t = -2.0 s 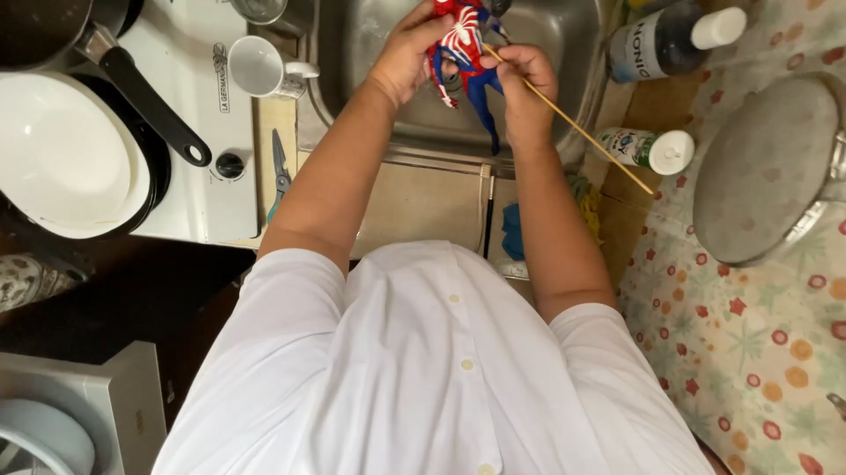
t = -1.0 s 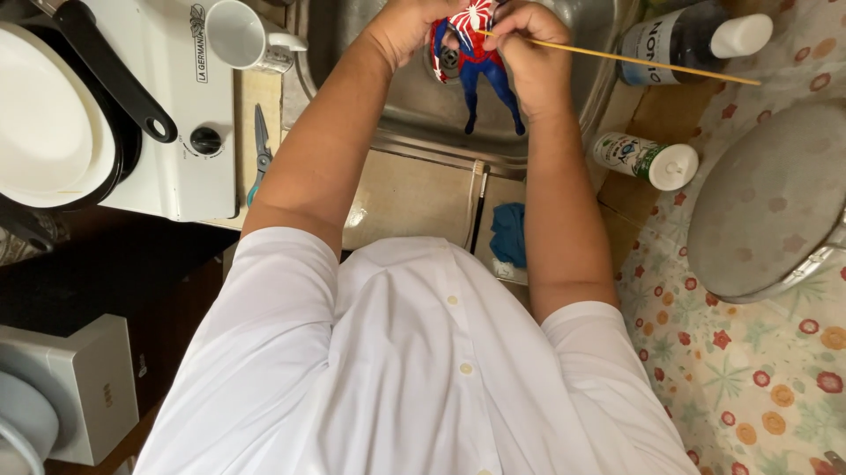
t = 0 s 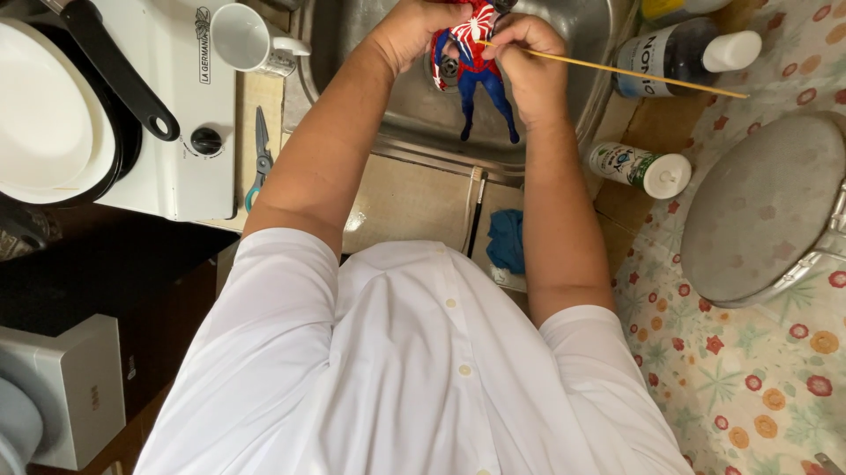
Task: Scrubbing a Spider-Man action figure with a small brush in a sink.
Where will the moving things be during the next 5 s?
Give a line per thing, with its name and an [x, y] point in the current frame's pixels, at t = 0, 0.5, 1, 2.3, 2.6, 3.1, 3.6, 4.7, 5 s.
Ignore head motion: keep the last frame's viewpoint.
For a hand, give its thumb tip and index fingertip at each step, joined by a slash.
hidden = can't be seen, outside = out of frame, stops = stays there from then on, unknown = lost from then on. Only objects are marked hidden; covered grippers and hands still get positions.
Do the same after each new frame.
long thin wooden stick brush: [613, 70] [616, 67] [615, 68] [605, 88] [596, 95] [597, 91] [601, 86] stops
left hand: [471, 12]/[475, 13] [473, 9]/[478, 14] [472, 11]/[477, 10] [466, 26]/[484, 16] [464, 27]/[484, 18] [464, 32]/[485, 17] [466, 32]/[483, 17] [465, 37]/[485, 17] [468, 39]/[485, 22]

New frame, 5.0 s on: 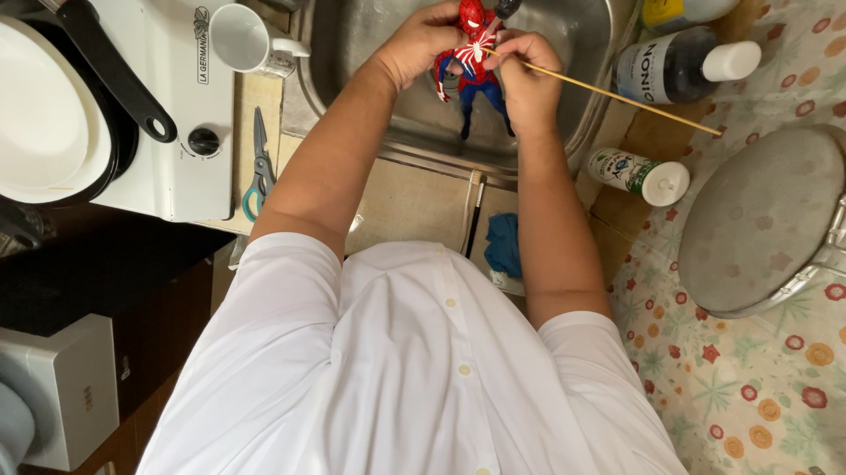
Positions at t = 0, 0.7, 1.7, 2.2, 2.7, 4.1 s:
long thin wooden stick brush: [601, 91] [604, 93] [566, 124] [562, 128] [561, 125] [592, 101]
left hand: [469, 42]/[487, 26] [464, 40]/[484, 21] [484, 50]/[475, 16] [482, 54]/[470, 16] [467, 71]/[464, 27] [489, 62]/[492, 14]
right hand: [504, 56]/[499, 52] [510, 54]/[508, 52] [524, 38]/[509, 35] [522, 42]/[508, 38] [521, 45]/[506, 41] [494, 56]/[492, 58]

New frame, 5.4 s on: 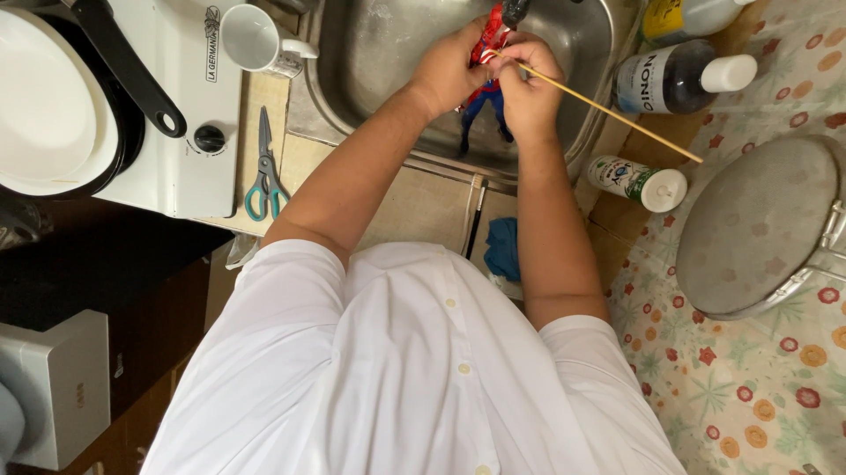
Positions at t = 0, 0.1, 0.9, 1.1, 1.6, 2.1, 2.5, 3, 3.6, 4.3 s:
long thin wooden stick brush: [599, 108] [592, 110] [559, 128] [549, 136] [572, 141] [558, 144] [561, 141] [565, 140] [580, 142] [568, 141]
left hand: [497, 68]/[498, 16] [491, 68]/[497, 16] [477, 38]/[484, 8] [482, 48]/[489, 19] [480, 65]/[492, 32] [475, 71]/[488, 35] [478, 70]/[491, 35] [476, 73]/[494, 35] [480, 44]/[496, 37] [472, 84]/[495, 35]
right hand: [505, 60]/[502, 58] [501, 61]/[494, 64] [536, 47]/[526, 38] [527, 51]/[518, 41] [515, 70]/[512, 63] [495, 73]/[489, 69] [500, 68]/[495, 65] [503, 71]/[495, 67] [512, 76]/[516, 74] [496, 82]/[488, 82]

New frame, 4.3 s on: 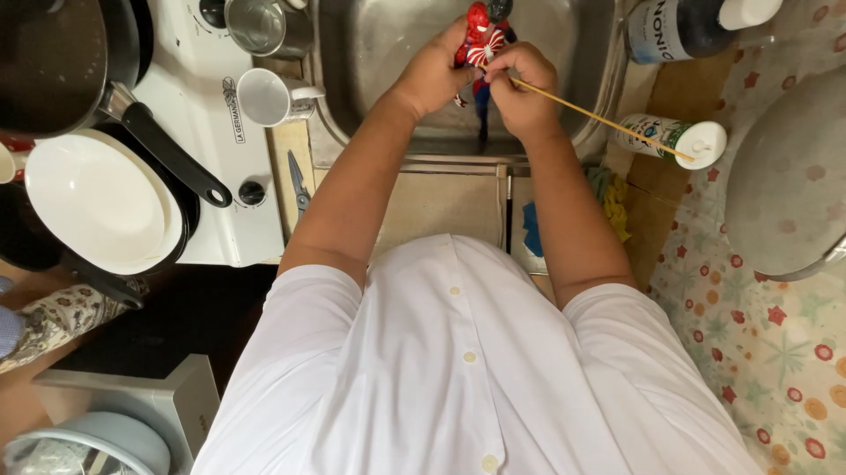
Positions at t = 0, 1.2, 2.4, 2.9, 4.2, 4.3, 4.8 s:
long thin wooden stick brush: [586, 112] [592, 111] [589, 112] [595, 119] [604, 98] [599, 116] [526, 149]
left hand: [476, 76]/[487, 21] [481, 73]/[488, 17] [483, 72]/[487, 16] [487, 71]/[486, 21] [483, 73]/[474, 20] [479, 72]/[467, 16] [468, 69]/[446, 41]
right hand: [498, 70]/[490, 74] [506, 71]/[496, 70] [503, 69]/[493, 72] [513, 70]/[503, 71] [529, 48]/[523, 45] [546, 40]/[529, 32] [473, 78]/[478, 46]

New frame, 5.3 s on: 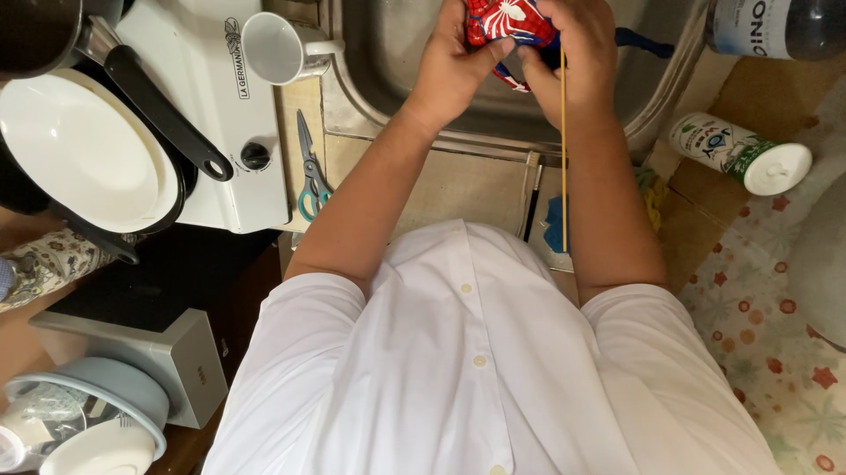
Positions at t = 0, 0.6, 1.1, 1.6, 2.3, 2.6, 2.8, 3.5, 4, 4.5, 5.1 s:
red and blue Spider-Man action figure: [529, 26] [536, 20] [548, 11] [548, 7] [548, 6] [546, 11] [546, 9] outside stops
long thin wooden stick brush: [564, 139] [588, 136] [626, 141] [639, 139] [637, 140] [626, 152] [632, 150] [645, 131] [649, 127] [615, 146] [615, 141]
left hand: [509, 41]/[493, 6] [494, 13]/outside [527, 9]/outside [531, 3]/outside [530, 5]/outside [528, 12]/outside [528, 11]/outside outside outside outside outside
right hand: [529, 50]/[539, 3] [536, 45]/[540, 6] [566, 46]/[558, 41] [569, 40]/[557, 39] [569, 43]/[551, 41] [568, 47]/[551, 45] [570, 50]/[553, 48] [570, 20]/[558, 20] [567, 25]/[560, 27] [572, 28]/[561, 31] [570, 27]/[561, 36]

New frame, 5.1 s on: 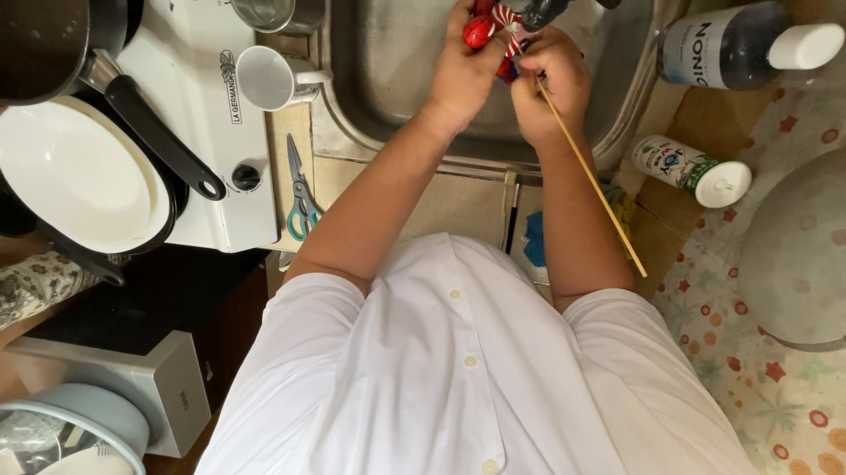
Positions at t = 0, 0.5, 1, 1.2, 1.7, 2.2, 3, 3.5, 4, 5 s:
red and blue Spider-Man action figure: [510, 33] [516, 40] [501, 40] [502, 41] [491, 47] [484, 44] [458, 73] [469, 80] [495, 62] [489, 48]
long thin wooden stick brush: [582, 161] [598, 150] [596, 156] [600, 154] [585, 150] [573, 168] [567, 166] [563, 156] [556, 156] [598, 186]
left hand: [502, 33]/[488, 2] [495, 33]/outside [469, 35]/[467, 6] [466, 36]/[468, 18] [453, 37]/[452, 3] [442, 37]/[434, 3] [431, 47]/[433, 15] [460, 54]/[470, 34] [476, 32]/outside [486, 60]/[483, 18]
right hand: [536, 61]/[528, 69] [551, 64]/[538, 59] [530, 71]/[524, 70] [534, 69]/[529, 67] [573, 56]/[557, 42] [559, 70]/[555, 58] [531, 76]/[537, 49] [502, 66]/[503, 48] [516, 67]/[519, 60] [550, 74]/[522, 68]

